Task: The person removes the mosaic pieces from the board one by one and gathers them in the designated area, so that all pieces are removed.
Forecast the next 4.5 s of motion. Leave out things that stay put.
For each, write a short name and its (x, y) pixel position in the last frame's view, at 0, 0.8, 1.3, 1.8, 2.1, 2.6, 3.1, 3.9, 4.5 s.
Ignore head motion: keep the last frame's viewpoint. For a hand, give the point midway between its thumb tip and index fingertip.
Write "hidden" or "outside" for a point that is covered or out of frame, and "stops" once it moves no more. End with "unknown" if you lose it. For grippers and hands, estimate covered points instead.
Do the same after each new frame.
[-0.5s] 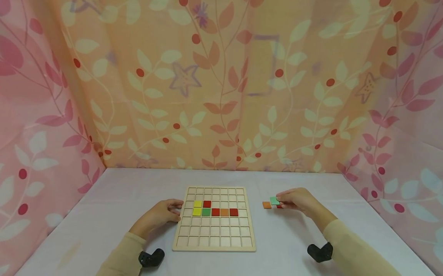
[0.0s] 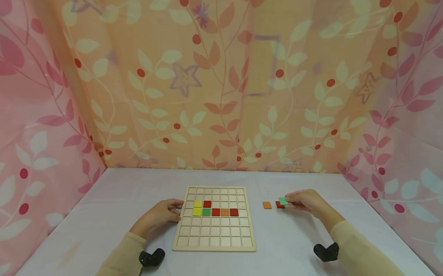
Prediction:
green square tile: (284, 201) (291, 204) stops
right hand: (286, 199) (294, 202) (296, 203) (295, 203) (296, 203) (277, 191) (240, 194) (217, 199) (210, 201)

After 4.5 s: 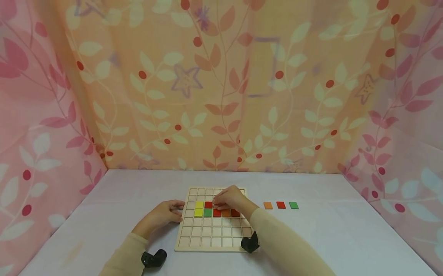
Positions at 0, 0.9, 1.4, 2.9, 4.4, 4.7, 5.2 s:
red square tile: (208, 205) (208, 205) (208, 205) (208, 205) (239, 200) (247, 199) (260, 199)
right hand: (211, 201) (209, 204) (209, 204) (208, 202) (240, 196) (247, 196) (261, 196)

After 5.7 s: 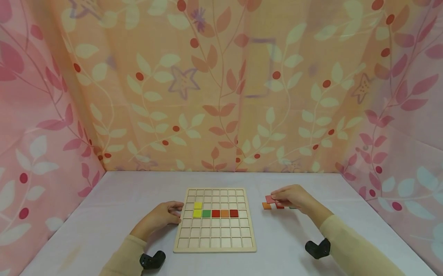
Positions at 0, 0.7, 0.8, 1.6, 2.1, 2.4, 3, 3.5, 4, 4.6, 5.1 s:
red square tile: (270, 199) (285, 201) (287, 201) (302, 200) (306, 203) stops
right hand: (271, 197) (286, 198) (288, 198) (304, 197) (308, 201) (308, 201) (308, 202) (307, 191) (273, 192) (240, 195) (226, 196)

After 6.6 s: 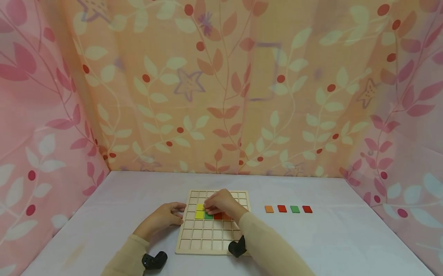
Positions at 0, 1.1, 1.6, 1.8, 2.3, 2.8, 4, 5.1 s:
yellow square tile: (200, 207) (200, 207) (200, 207) (200, 206) (204, 204) (215, 203) (247, 203) (272, 202)
right hand: (202, 206) (200, 206) (200, 204) (200, 205) (204, 202) (216, 200) (248, 200) (274, 201)

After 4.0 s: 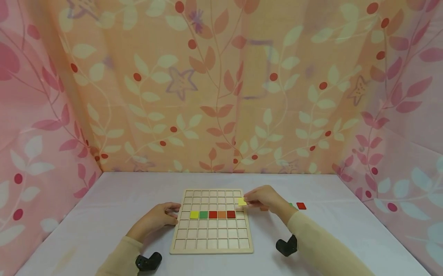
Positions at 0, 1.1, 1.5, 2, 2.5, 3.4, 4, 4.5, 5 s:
yellow square tile: (242, 202) (267, 199) (277, 201) (290, 201) (305, 201) (312, 204) stops
right hand: (243, 198) (269, 198) (279, 199) (294, 200) (308, 199) (315, 202) (318, 202) unknown

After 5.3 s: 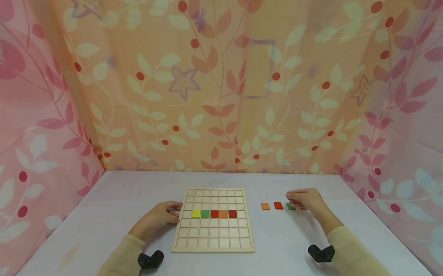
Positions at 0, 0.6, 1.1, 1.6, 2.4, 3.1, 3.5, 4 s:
right hand: (287, 196) (259, 201) (246, 202) (237, 205) (234, 212) stops

